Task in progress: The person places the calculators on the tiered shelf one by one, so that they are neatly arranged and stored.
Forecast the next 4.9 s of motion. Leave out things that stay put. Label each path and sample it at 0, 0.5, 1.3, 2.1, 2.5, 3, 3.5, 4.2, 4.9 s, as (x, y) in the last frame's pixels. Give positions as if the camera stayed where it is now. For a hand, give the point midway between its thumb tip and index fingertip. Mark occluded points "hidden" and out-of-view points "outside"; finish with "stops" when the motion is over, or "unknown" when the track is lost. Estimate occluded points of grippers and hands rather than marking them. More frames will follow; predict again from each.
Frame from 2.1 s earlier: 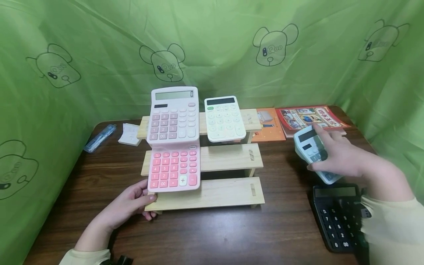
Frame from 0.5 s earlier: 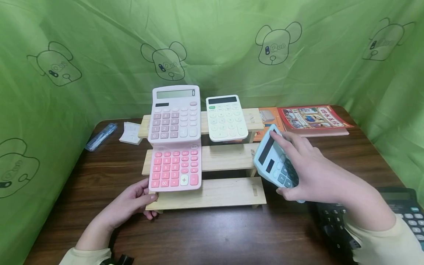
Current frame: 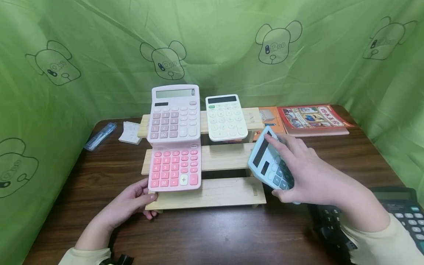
light blue calculator: (274, 165) (269, 170) (261, 171) (251, 169) (247, 169) (246, 170) (240, 170) (232, 166) (231, 163)
right hand: (270, 166) (265, 174) (259, 175) (250, 173) (245, 179) (250, 185) (248, 183) (242, 180) (235, 179)

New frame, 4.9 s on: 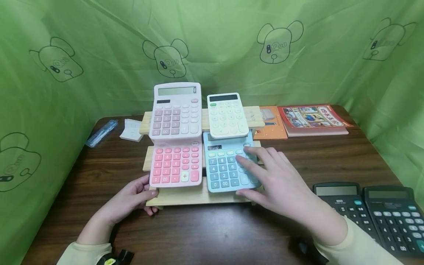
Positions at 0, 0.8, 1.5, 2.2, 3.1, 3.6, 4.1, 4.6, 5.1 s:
black calculator with teal plus key: (348, 214) (348, 214) (348, 214) (348, 214) (348, 214) (348, 214) (336, 231) (317, 215) (292, 198)
right hand: (235, 176) (233, 175) (232, 173) (236, 174) (291, 190) (328, 198) (332, 203) (318, 194) (304, 189)

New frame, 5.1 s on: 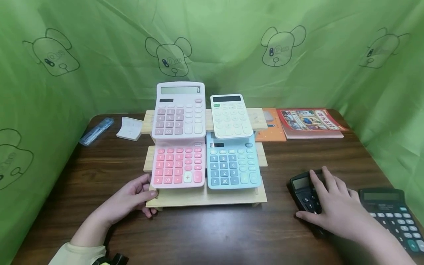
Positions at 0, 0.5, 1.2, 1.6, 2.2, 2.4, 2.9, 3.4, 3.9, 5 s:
black calculator with teal plus key: (313, 202) (302, 192) (300, 195) (292, 193) (292, 195) (287, 195) (277, 195) (272, 204) (264, 212) (237, 217)
right hand: (304, 191) (295, 187) (289, 188) (282, 188) (274, 193) (272, 195) (264, 197) (257, 202) (255, 213) (243, 227)

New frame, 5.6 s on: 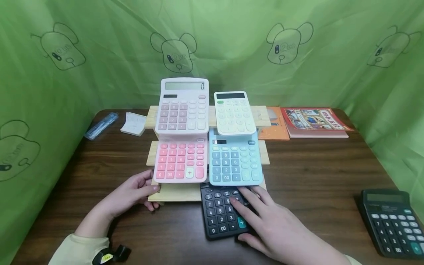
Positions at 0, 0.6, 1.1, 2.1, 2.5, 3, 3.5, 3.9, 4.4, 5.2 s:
black calculator with teal plus key: (226, 207) (213, 204) (204, 203) (196, 201) (192, 201) (185, 199) stops
right hand: (232, 222) (220, 219) (210, 220) (211, 223) (204, 225) (202, 225) (202, 224) (201, 223) (208, 225) (247, 216)

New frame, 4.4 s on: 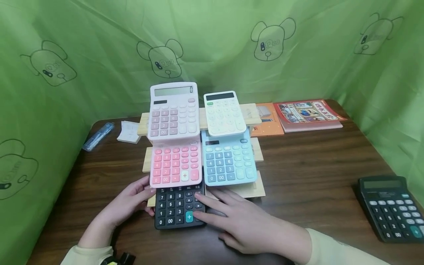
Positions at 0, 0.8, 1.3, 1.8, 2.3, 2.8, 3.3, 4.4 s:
black calculator with gray keys: (392, 209) (392, 209) (392, 209) (392, 209) (392, 209) (392, 209) (383, 212) (355, 208)
right hand: (206, 226) (245, 214) (262, 204) (278, 193) (324, 178) (369, 175) (378, 183) (345, 179)

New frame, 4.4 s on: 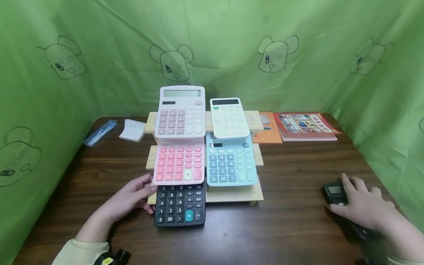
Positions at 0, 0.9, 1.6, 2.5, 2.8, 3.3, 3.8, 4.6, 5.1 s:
black calculator with gray keys: (348, 208) (319, 196) (313, 193) (279, 188) (268, 188) (262, 189) (259, 194) (250, 206) (235, 206)
right hand: (339, 188) (312, 180) (301, 176) (273, 184) (264, 192) (260, 201) (253, 203) (244, 224) (238, 221)

